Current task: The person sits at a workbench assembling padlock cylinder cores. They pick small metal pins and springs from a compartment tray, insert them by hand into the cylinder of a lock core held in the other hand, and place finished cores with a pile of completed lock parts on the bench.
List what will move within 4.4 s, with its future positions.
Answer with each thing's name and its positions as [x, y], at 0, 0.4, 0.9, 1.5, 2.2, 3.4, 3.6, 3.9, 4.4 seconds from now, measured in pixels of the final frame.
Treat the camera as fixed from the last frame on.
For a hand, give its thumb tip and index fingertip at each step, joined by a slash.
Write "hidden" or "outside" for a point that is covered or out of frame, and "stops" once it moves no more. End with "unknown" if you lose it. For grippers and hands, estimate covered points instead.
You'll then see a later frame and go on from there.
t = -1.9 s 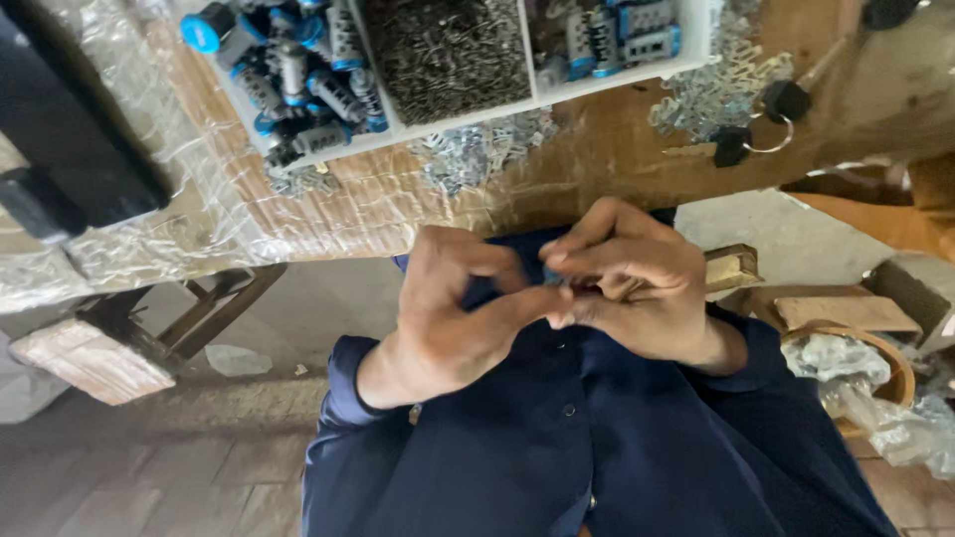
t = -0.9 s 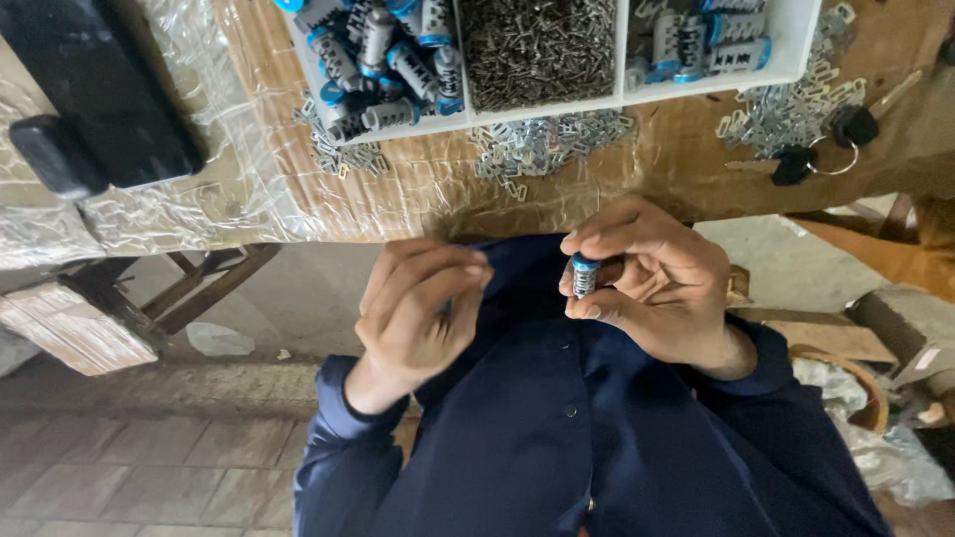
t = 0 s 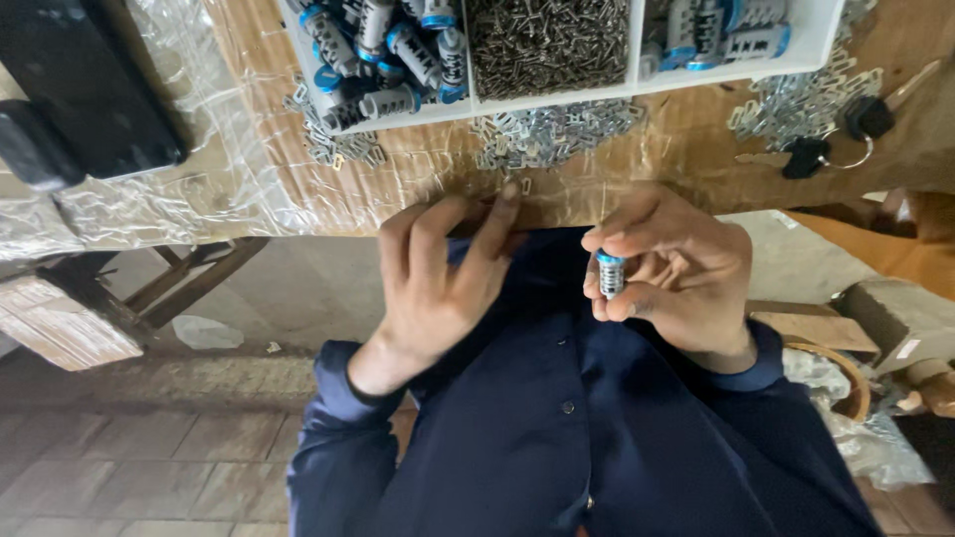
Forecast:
grey lock core with blue cap: [610, 274] [585, 271] [563, 272] [753, 268] [584, 273] hidden hidden hidden hidden
pair of black-headed keys on a ring: [842, 140] [842, 140] [842, 140] [842, 140] [487, 283] hidden hidden hidden hidden
left hand: [498, 239]/[503, 214] [508, 281]/[523, 277] [553, 284]/[538, 277] [687, 285]/[702, 238] [559, 288]/[530, 262] outside outside outside [574, 0]/outside
right hand: [610, 306]/[611, 250] [586, 302]/[594, 237] [567, 302]/[570, 247] [750, 264]/[787, 222] [594, 282]/[609, 268] outside outside outside outside

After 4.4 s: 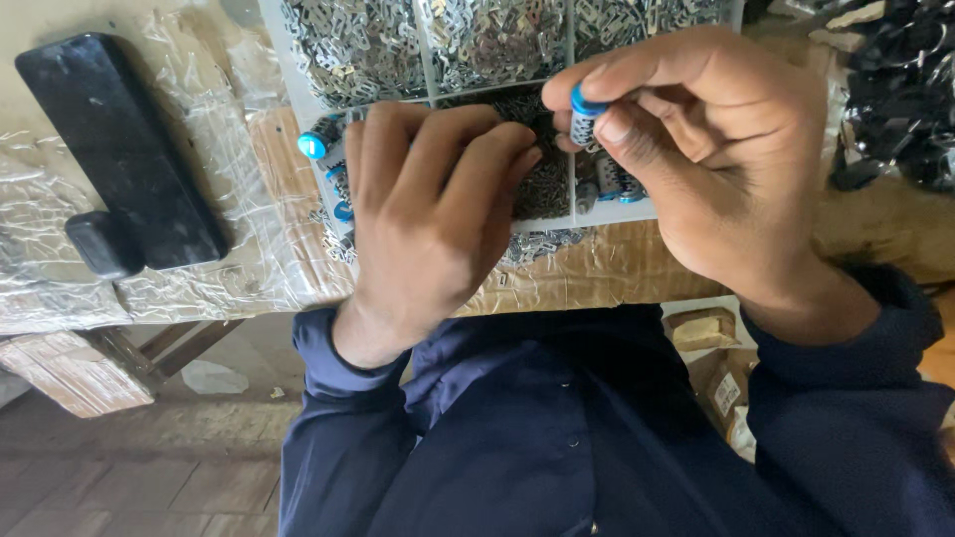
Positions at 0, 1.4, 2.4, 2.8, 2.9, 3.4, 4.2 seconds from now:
grey lock core with blue cap: [586, 116] [542, 167] [566, 113] [547, 160] [546, 163] [537, 167] [559, 117]
left hand: [532, 149]/[518, 129] [525, 176]/[491, 188] [519, 146]/[520, 127] [515, 171]/[490, 164] [514, 172]/[487, 166] [530, 169]/[495, 157] [530, 143]/[519, 128]
right hand: [595, 125]/[589, 92] [539, 191]/[555, 157] [569, 150]/[590, 78] [549, 182]/[566, 127] [545, 179]/[563, 127] [555, 183]/[552, 136] [552, 141]/[574, 86]

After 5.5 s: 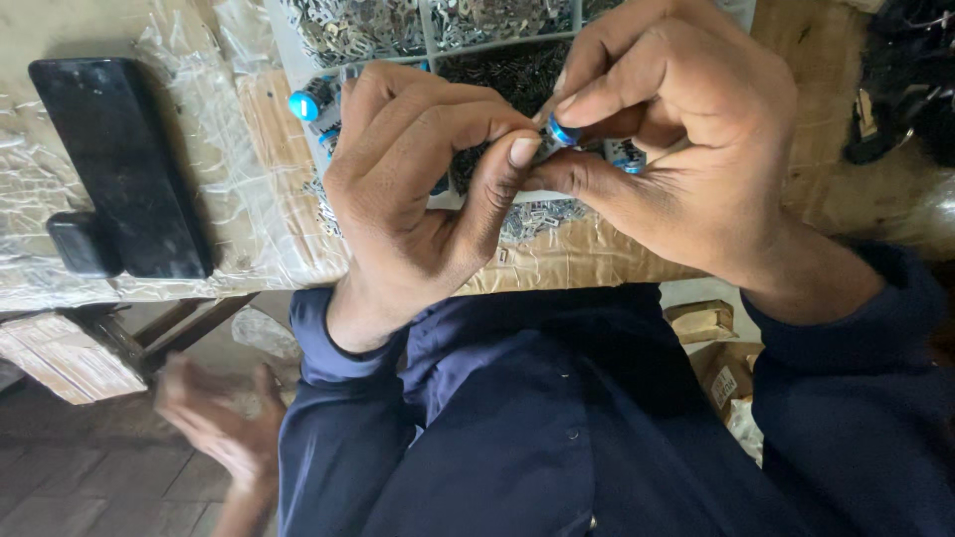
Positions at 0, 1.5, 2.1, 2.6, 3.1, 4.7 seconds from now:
grey lock core with blue cap: [557, 136] [553, 117] [494, 178] [490, 96] [508, 30] [622, 307]
left hand: [534, 134]/[508, 126] [520, 140]/[504, 122] [482, 196]/[466, 172] [460, 139]/[439, 126] [464, 116]/[446, 109] [881, 5]/outside
right hand: [536, 162]/[580, 109] [549, 136]/[562, 85] [509, 197]/[496, 181] [497, 148]/[487, 73] [504, 68]/[496, 14] [622, 314]/[631, 303]

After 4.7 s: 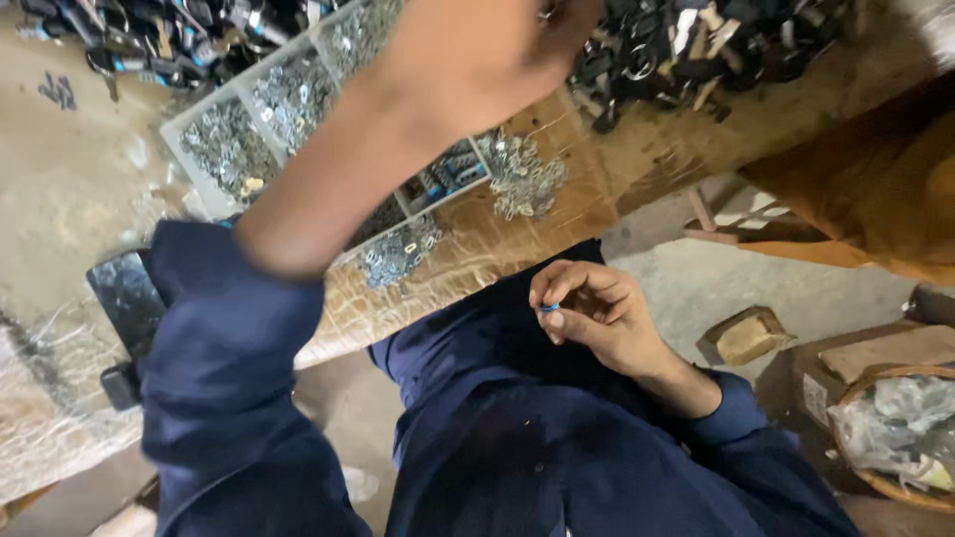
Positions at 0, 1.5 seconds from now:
grey lock core with blue cap: [549, 310] [666, 243]
pair of black-headed keys on a ring: [549, 15] [584, 226]
left hand: [542, 44]/[527, 35] [474, 314]/[477, 302]
right hand: [553, 317]/[553, 303] [669, 248]/[685, 232]

